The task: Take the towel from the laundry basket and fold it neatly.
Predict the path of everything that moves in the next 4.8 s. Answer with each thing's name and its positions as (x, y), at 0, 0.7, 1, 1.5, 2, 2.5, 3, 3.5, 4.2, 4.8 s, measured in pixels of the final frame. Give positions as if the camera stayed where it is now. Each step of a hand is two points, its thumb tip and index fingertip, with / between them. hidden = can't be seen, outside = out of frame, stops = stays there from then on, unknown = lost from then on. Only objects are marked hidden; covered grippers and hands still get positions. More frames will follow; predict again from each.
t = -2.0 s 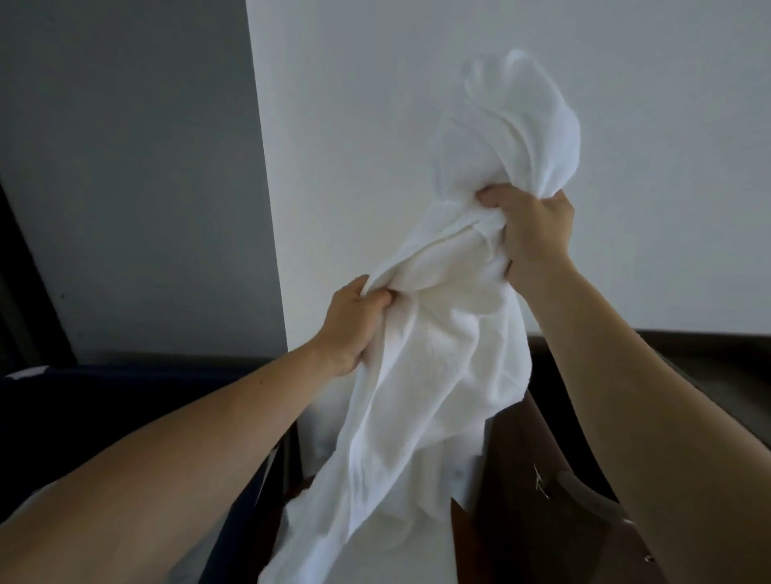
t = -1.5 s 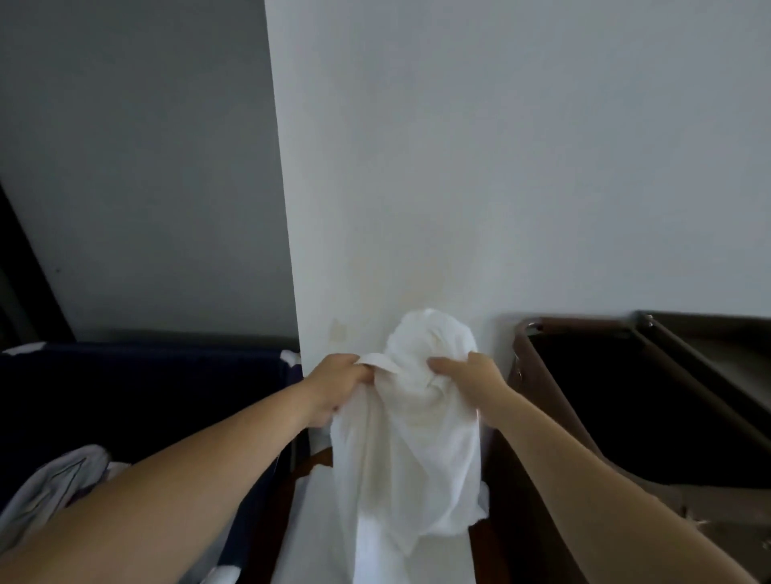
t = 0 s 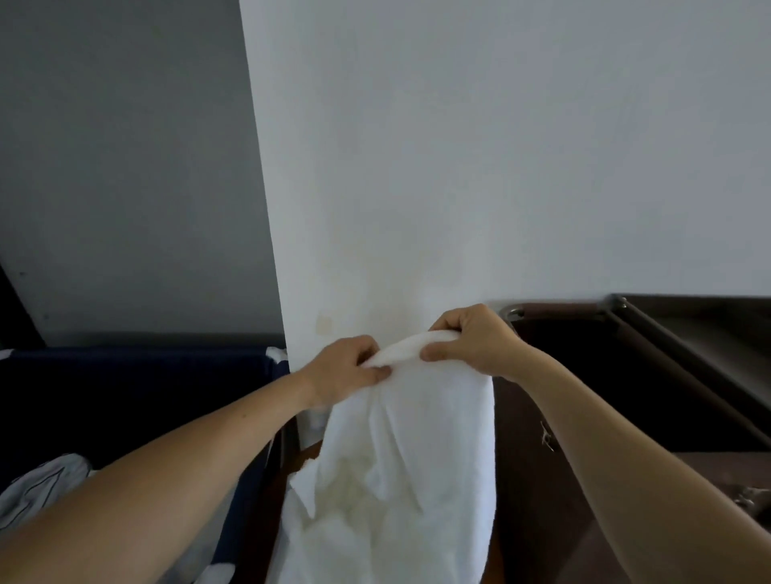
white towel: (404, 470) (371, 469) (387, 461) (381, 467) (366, 476) (390, 423) (397, 453) (404, 442) (410, 419) (413, 401)
left hand: (392, 370)/(379, 370) (361, 373)/(363, 365) (328, 368)/(315, 363) (369, 344)/(356, 359) (368, 312)/(362, 335) (321, 380)/(320, 397) (385, 337)/(364, 347) (377, 310)/(364, 334) (369, 299)/(350, 312) (345, 343)/(341, 362)
right hand: (419, 354)/(425, 345) (406, 353)/(416, 354) (429, 360)/(434, 342) (388, 344)/(394, 340) (384, 339)/(403, 340) (486, 179)/(495, 208) (406, 290)/(425, 310) (438, 286)/(435, 284) (458, 245)/(453, 262) (482, 186)/(500, 212)

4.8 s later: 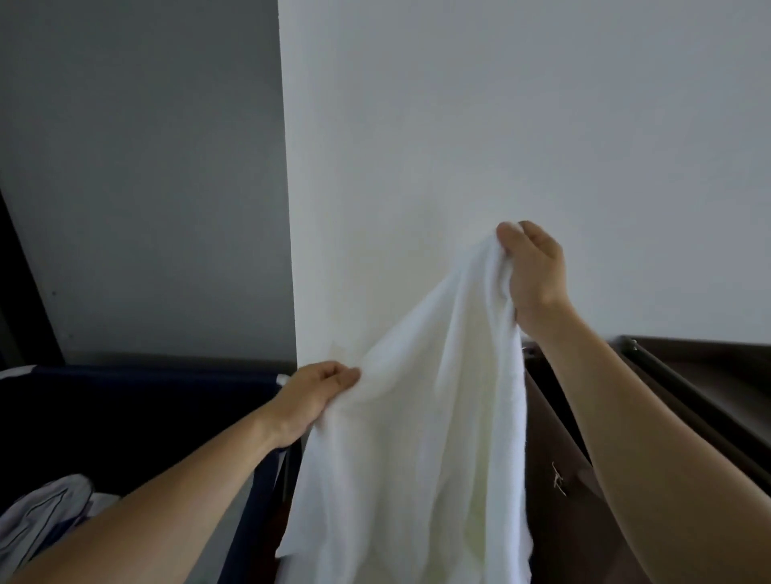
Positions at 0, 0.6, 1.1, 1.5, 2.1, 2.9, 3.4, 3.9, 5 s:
white towel: (428, 434) (418, 458) (397, 474) (446, 435) (421, 474) (411, 504) (418, 394) (410, 341) (360, 405)
left hand: (363, 373)/(358, 392) (390, 383)/(377, 396) (413, 333)/(403, 347) (366, 344)/(354, 356) (367, 326)/(374, 351) (399, 365)/(409, 376) (344, 222)/(355, 235) (316, 150)/(316, 172) (345, 226)/(343, 245)
right hand: (497, 233)/(513, 257) (439, 295)/(459, 312) (412, 346)/(418, 360) (485, 275)/(514, 297) (446, 326)/(447, 355) (423, 389)/(392, 370) (399, 277)/(419, 275) (434, 187)/(448, 191) (380, 353)/(397, 334)

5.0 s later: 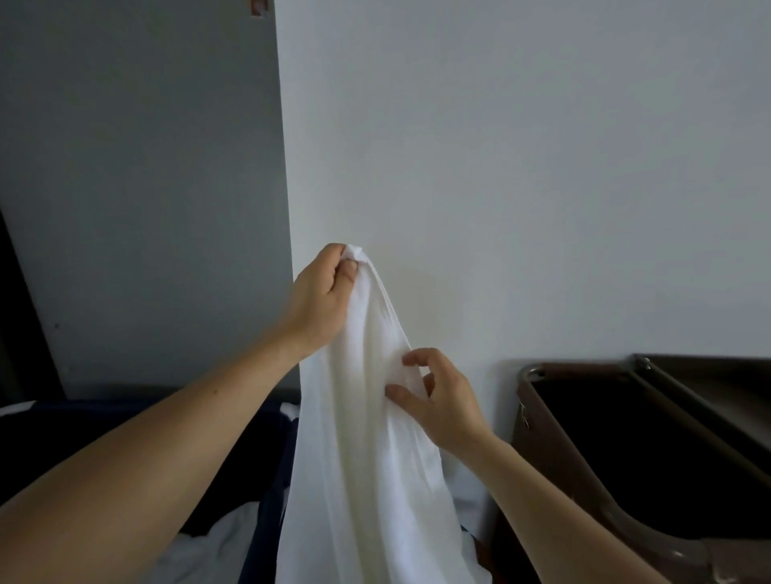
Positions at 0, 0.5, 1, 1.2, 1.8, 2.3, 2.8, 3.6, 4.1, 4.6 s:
white towel: (367, 446) (363, 473) (373, 481) (372, 485) (386, 518) (384, 537) (387, 536) (378, 504) (379, 506) (373, 512)
left hand: (347, 258)/(346, 278) (315, 268)/(321, 284) (304, 272)/(305, 291) (292, 282)/(295, 301) (333, 354)/(337, 357) (387, 412)/(380, 419) (392, 398)/(385, 408) (323, 329)/(315, 346) (305, 336)/(301, 352) (312, 343)/(304, 361)
right hand: (386, 386)/(403, 365) (423, 421)/(438, 446) (447, 451)/(451, 448) (447, 455)/(453, 448) (420, 399)/(425, 406) (390, 394)/(391, 399) (387, 397)/(392, 398) (445, 434)/(456, 429) (474, 424)/(494, 430) (505, 456)/(510, 439)

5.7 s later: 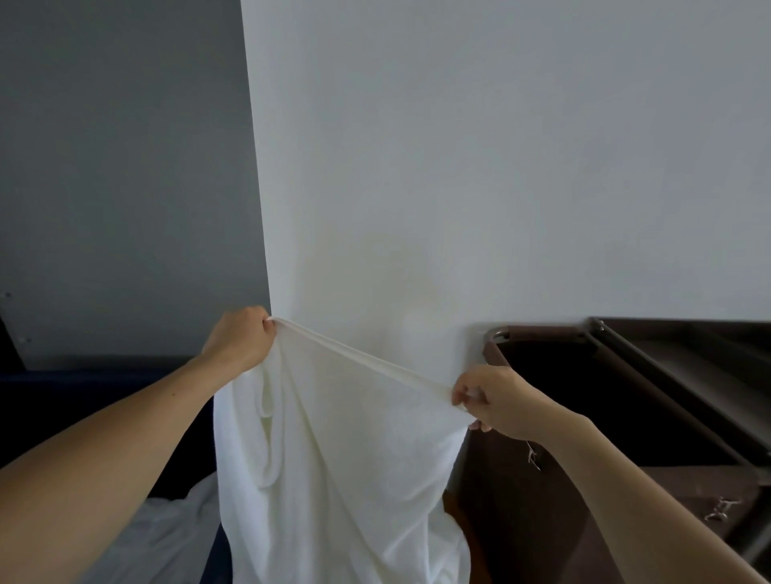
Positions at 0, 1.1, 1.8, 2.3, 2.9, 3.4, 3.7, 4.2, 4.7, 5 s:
white towel: (343, 464) (356, 474) (368, 501) (365, 498) (344, 449) (327, 445) (321, 392) (343, 313) (346, 340) (339, 352)
left hand: (266, 315)/(259, 333) (276, 330)/(262, 321) (372, 365)/(376, 380) (364, 383)/(356, 397) (302, 276)/(298, 286) (248, 279)/(253, 287) (195, 225)/(203, 229) (169, 130)/(183, 138) (189, 176)/(203, 183) (170, 181)/(193, 200)
right hand: (463, 395)/(452, 406) (454, 377)/(459, 370) (391, 376)/(380, 360) (380, 373)/(359, 345) (406, 441)/(396, 420) (422, 428)/(421, 418) (430, 280)/(448, 283) (456, 129)/(481, 96) (464, 130)/(479, 153) (464, 161)/(483, 189)

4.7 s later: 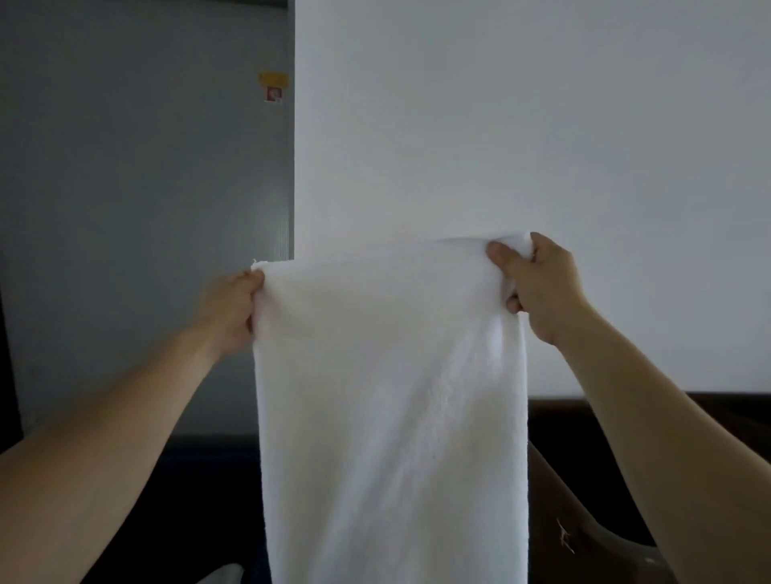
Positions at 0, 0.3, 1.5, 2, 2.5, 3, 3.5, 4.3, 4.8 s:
white towel: (395, 415) (390, 427) (412, 363) outside outside outside outside outside outside
left hand: (262, 275)/(274, 280) (250, 279)/(263, 294) (274, 223)/(282, 246) (204, 468)/(225, 473) outside outside outside outside outside
right hand: (490, 246)/(501, 261) (490, 267)/(506, 287) (502, 249)/(508, 261) (565, 496)/(580, 519) outside outside outside outside outside

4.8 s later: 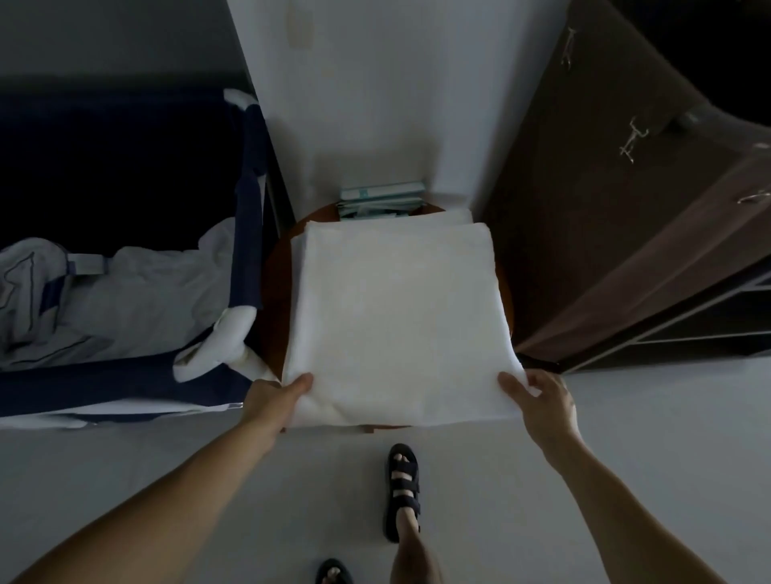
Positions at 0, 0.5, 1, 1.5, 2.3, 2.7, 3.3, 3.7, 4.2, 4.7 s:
white towel: (400, 325) (400, 329) (404, 226) (393, 209) (397, 311) (399, 309) (405, 292) stops
left hand: (312, 374)/(300, 395) (321, 370)/(316, 378) (292, 160)/(294, 170) (283, 185)/(284, 183) (296, 350)/(296, 359) (365, 314)/(346, 276) (360, 302)/(341, 271) (208, 237)/(178, 202) (110, 283)/(92, 265) (172, 318)/(165, 304)
right hand: (501, 374)/(514, 389) (479, 359)/(494, 375) (513, 155)/(525, 166) (509, 179)/(515, 189) (491, 328)/(497, 337) (445, 316)/(454, 271) (418, 298)/(429, 267) (256, 215)/(262, 178) (150, 290)/(157, 257) (222, 348)/(234, 330)

